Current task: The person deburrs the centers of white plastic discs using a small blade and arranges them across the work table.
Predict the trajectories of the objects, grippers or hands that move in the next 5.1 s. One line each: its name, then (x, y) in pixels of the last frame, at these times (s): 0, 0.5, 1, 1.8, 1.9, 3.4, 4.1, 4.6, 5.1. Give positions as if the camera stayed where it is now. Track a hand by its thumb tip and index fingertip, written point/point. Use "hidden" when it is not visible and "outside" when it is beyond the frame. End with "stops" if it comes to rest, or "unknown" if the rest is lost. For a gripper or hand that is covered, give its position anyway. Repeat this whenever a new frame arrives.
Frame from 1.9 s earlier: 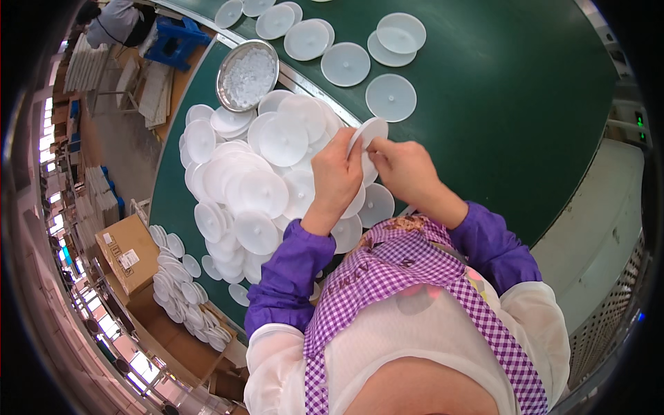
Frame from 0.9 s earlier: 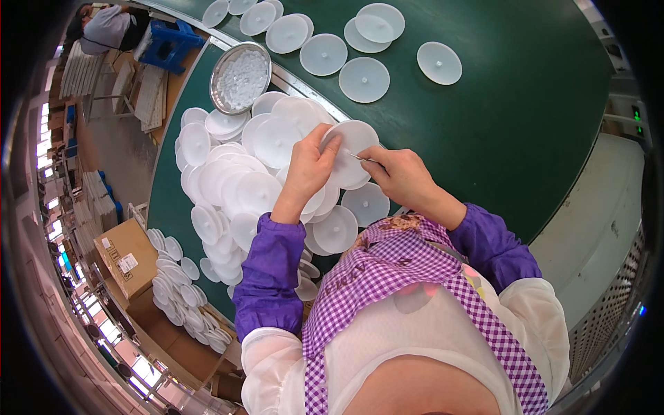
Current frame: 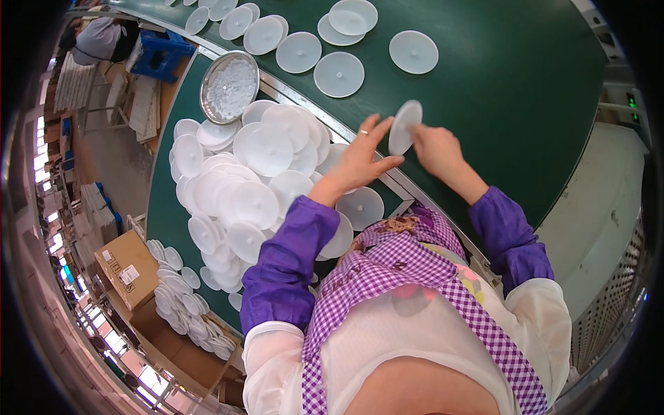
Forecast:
small metal blade: (382, 149) (395, 142) (372, 147) hidden hidden (401, 142) (372, 168) (354, 154) (333, 139)
white plastic disc: (406, 127) (430, 32) stops
white plastic disc: (334, 161) (360, 144) (351, 137) (418, 115) (421, 107) (407, 58) stops
white plastic disc: hidden hidden (374, 114) (374, 114) (368, 109) (405, 103) stops
white plastic disc: (361, 209) (361, 209) (361, 209) (361, 209) (361, 209) (373, 168) (367, 164) (415, 113) (423, 101)
left hand: (389, 153)/(391, 129) (350, 143)/(349, 139) (333, 127)/(340, 123) (388, 121)/(381, 102) (384, 115)/(377, 93) (357, 166)/(357, 157) (354, 158)/(357, 148) (282, 116)/(283, 96) (276, 123)/(277, 121)
right hand: (413, 140)/(411, 133) (398, 148)/(396, 141) (372, 154)/(371, 148) (419, 133)/(422, 130) (426, 125)/(430, 124) (406, 151)/(407, 147) (376, 173)/(375, 168) (412, 133)/(411, 126) (338, 147)/(333, 137)

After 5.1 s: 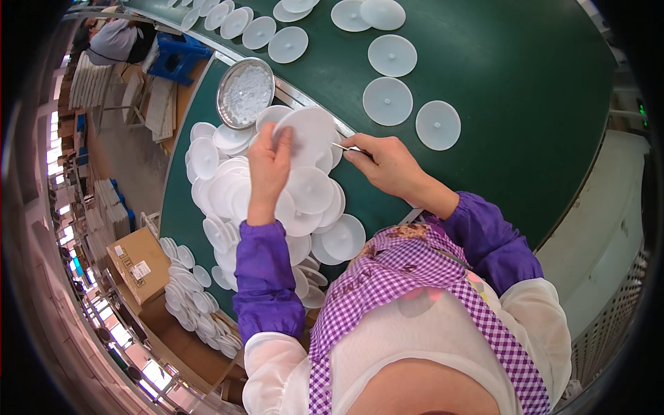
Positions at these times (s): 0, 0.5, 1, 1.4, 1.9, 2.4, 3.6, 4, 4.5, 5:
small metal blade: (344, 147) (361, 140) (374, 135) (336, 138) (350, 149) hidden hidden hidden (338, 166) (337, 165)
white plastic disc: (305, 135) (350, 149) (373, 113) stops
white plastic disc: hidden (309, 129) (314, 116) (319, 126) (344, 135) (386, 119) (347, 97) stops
white plastic disc: hidden hidden hidden hidden (285, 154) (291, 153) (338, 138) (400, 112) (390, 107) (390, 107)
white plastic disc: hidden hidden hidden hidden hidden hidden hidden (310, 179) (322, 159) (320, 157)
left hand: (289, 131)/(289, 128) (341, 146)/(338, 135) (299, 122)/(306, 110) (304, 117)/(307, 113) (333, 136)/(335, 131) (293, 142)/(298, 124) (324, 140)/(327, 135) (314, 167)/(306, 142) (314, 151)/(316, 146) (314, 147)/(316, 142)
right hand: (349, 156)/(344, 145) (359, 170)/(361, 165) (382, 143)/(382, 136) (335, 144)/(333, 137) (352, 152)/(350, 149) (397, 133)/(396, 125) (346, 160)/(347, 156) (405, 135)/(406, 128) (342, 173)/(339, 166) (343, 172)/(341, 166)

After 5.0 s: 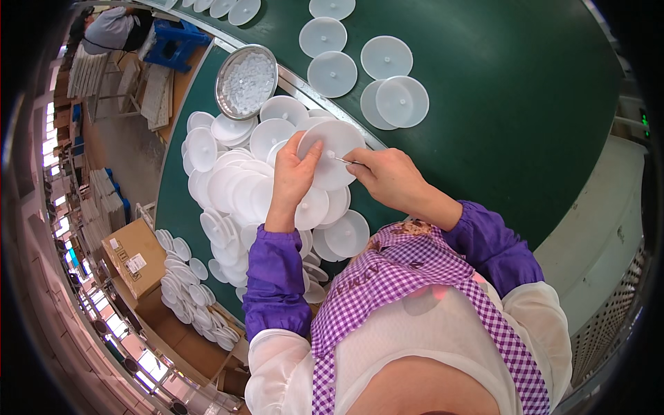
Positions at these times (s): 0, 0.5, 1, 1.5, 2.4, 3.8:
small metal blade: (345, 161) (355, 154) (364, 148) (369, 147) (378, 146) (377, 139)
white plastic disc: (331, 155) (387, 138) (346, 55) stops
white plastic disc: hidden (313, 140) (330, 142) (359, 139) (368, 17) (368, 17)
white plastic disc: hidden hidden hidden (325, 129) (364, 141) (400, 76)
white plastic disc: hidden hidden hidden hidden (321, 128) (351, 132)
left hand: (321, 141)/(323, 135) (361, 136)/(355, 120) (318, 127)/(317, 116) (345, 134)/(345, 129) (350, 125)/(351, 124) (339, 113)/(338, 110)
right hand: (351, 169)/(349, 162) (403, 151)/(403, 145) (369, 154)/(368, 145) (360, 161)/(364, 157) (379, 152)/(377, 148) (379, 145)/(378, 140)

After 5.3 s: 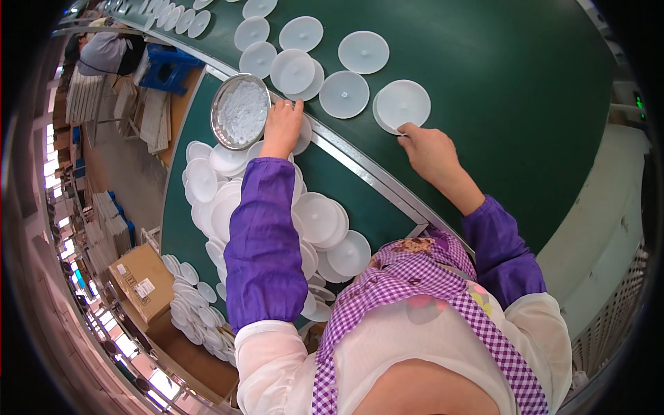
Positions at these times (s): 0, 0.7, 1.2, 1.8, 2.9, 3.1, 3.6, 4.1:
small metal blade: hidden (354, 157) (369, 152) (385, 148) (351, 170) (369, 158) (408, 134) (374, 170)
white plastic disc: (403, 104) (350, 65) stops
white plastic disc: (294, 133) (340, 157) (373, 152) (375, 140) stops
white plastic disc: hidden hidden (281, 177) (310, 165) (341, 171) (361, 171) (429, 101) (429, 101)
white plastic disc: hidden hidden hidden hidden (330, 129) (330, 129) (332, 129) (358, 159)
left hand: (294, 116)/(298, 106) (327, 137)/(328, 132) (351, 143)/(346, 139) (295, 162)/(266, 135) (316, 164)/(316, 156) (346, 158)/(345, 151) (323, 128)/(304, 113) (333, 146)/(334, 147)
right hand: (403, 139)/(404, 131) (358, 165)/(355, 155) (387, 147)/(391, 144) (386, 153)/(387, 148) (357, 176)/(356, 171) (364, 172)/(367, 169) (416, 140)/(416, 134) (375, 176)/(371, 167)

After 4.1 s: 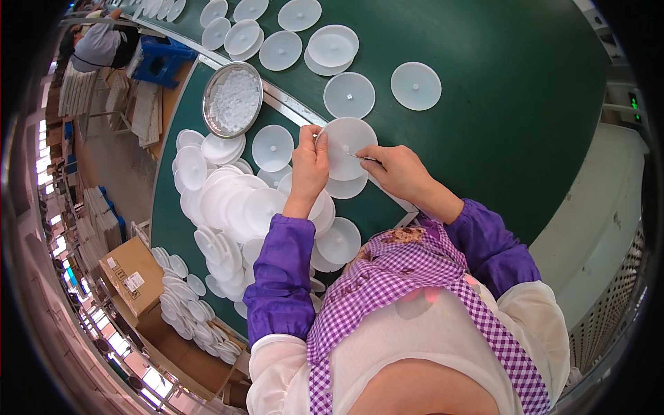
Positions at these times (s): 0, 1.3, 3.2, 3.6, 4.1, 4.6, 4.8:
small metal blade: (363, 158) (367, 163) hidden (374, 152) (355, 179) (413, 123) (371, 146)
white plastic disc: (347, 147) (334, 103) stops
white plastic disc: (345, 182) (349, 153) (370, 101) stops
white plastic disc: hidden hidden (363, 165) (393, 107) stops
white plastic disc: hidden hidden (299, 196) (321, 187) (333, 184) (406, 118) (412, 113)
left hand: (322, 134)/(323, 135) (338, 153)/(338, 140) (366, 167)/(363, 148) (317, 178)/(316, 168) (327, 166)/(328, 159) (314, 177)/(309, 153) (319, 169)/(315, 161)
right hand: (364, 163)/(360, 155) (367, 168)/(365, 161) (385, 161)/(388, 158) (383, 158)/(385, 152) (355, 185)/(352, 181) (414, 133)/(417, 125) (380, 156)/(379, 149)

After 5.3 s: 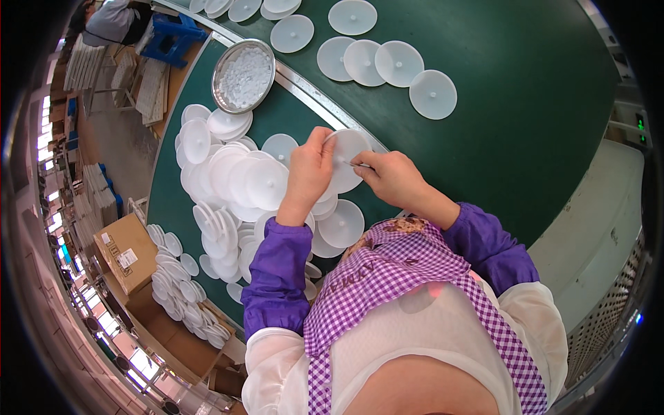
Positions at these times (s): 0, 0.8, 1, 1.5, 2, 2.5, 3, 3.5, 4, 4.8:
small metal blade: (359, 165) (349, 153) (334, 175) (338, 171) (364, 148) (387, 127) (352, 146) (360, 134) (368, 122) (373, 124)
white plastic disc: (345, 159) (373, 105) stops
white plastic disc: hidden (292, 189) (303, 183) (313, 171) (352, 154) (404, 78) stops
white plastic disc: hidden hidden hidden (298, 135) (298, 135) (315, 140) (337, 139) (399, 120) (405, 116) (405, 116)
white plastic disc: hidden hidden hidden hidden hidden hidden (332, 96) (332, 96) (339, 105) (375, 120)
left hand: (334, 137)/(333, 138) (287, 175)/(277, 163) (292, 166)/(291, 159) (299, 160)/(300, 154) (350, 151)/(347, 136) (297, 135)/(284, 117) (313, 128)/(315, 123) (392, 122)/(387, 106) (326, 99)/(325, 92) (368, 119)/(366, 111)
right hand: (358, 171)/(357, 166) (358, 162)/(355, 154) (337, 181)/(334, 172) (344, 178)/(343, 171) (370, 173)/(370, 167) (394, 135)/(393, 128) (354, 152)/(351, 147) (411, 137)/(407, 128) (372, 130)/(371, 123) (385, 138)/(384, 131)

